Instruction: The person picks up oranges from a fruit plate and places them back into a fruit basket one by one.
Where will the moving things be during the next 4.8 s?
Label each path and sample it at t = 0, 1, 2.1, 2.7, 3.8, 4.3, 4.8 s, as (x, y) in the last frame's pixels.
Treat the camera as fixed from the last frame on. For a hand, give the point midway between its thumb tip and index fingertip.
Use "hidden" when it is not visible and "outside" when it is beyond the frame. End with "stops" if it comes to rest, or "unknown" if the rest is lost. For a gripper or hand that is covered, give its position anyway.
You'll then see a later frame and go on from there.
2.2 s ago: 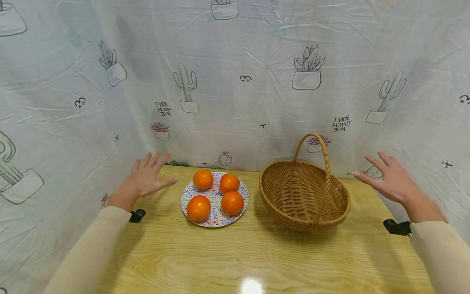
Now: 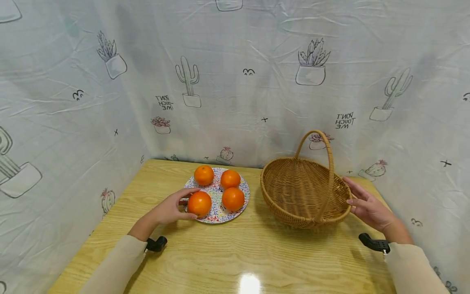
orange: (199, 204) (200, 203) (223, 182) (249, 169) (288, 171) (302, 171) (303, 169)
left hand: (196, 204) (198, 203) (221, 178) (247, 167) (286, 160) (298, 162) (300, 170)

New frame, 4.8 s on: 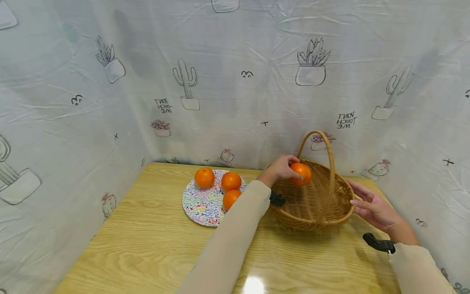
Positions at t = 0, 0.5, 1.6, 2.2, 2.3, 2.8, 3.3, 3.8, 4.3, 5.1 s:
orange: (300, 174) (302, 202) stops
left hand: (301, 171) (299, 175) (280, 165) (250, 172) (246, 175) (228, 188) (232, 197) stops

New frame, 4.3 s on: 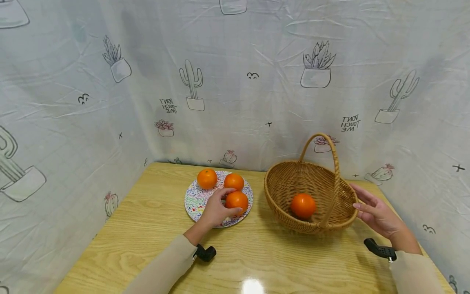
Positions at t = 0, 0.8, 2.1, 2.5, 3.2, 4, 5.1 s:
orange: (236, 203) (237, 203) (238, 204) (241, 204) (247, 192) (263, 179) (288, 171)
left hand: (237, 200) (236, 200) (238, 199) (240, 200) (246, 188) (263, 172) (290, 164)

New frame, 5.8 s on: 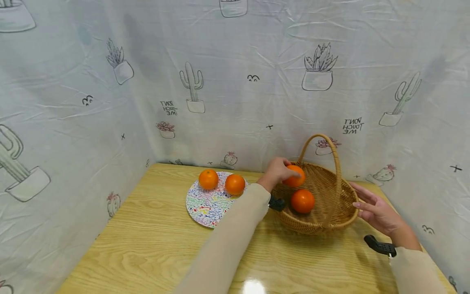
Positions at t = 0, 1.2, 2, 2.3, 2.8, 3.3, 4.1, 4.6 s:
orange: (294, 176) (317, 209) stops
left hand: (295, 172) (297, 177) (272, 170) (257, 170) (223, 168) (207, 169) (206, 177) (206, 177)

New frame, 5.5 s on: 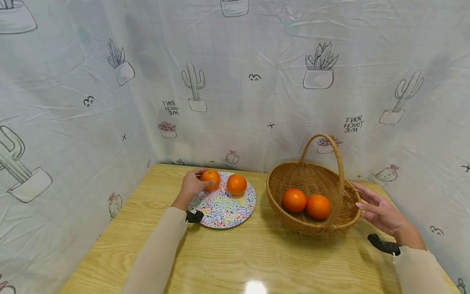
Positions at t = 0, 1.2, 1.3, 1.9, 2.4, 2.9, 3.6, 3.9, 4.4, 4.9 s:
orange: (210, 180) (210, 180) (210, 181) (211, 180) (213, 179) (221, 180) (239, 176) (248, 172) (261, 167) (278, 165)
left hand: (208, 177) (208, 177) (208, 177) (208, 177) (210, 175) (219, 177) (240, 172) (249, 168) (263, 163) (280, 161)

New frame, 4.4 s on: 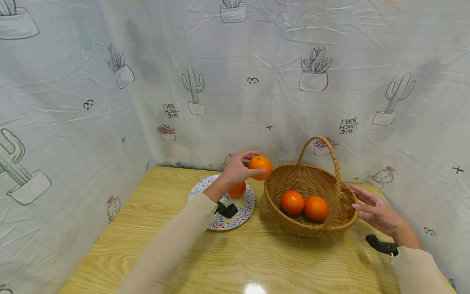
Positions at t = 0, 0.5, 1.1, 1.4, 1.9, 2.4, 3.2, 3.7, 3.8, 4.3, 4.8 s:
orange: (260, 167) (276, 166) (289, 169) (291, 175) (294, 181) (299, 193) stops
left hand: (261, 163) (278, 161) (291, 165) (293, 171) (294, 175) (294, 174) (265, 167) (251, 172) (247, 172) (234, 172) (234, 181)

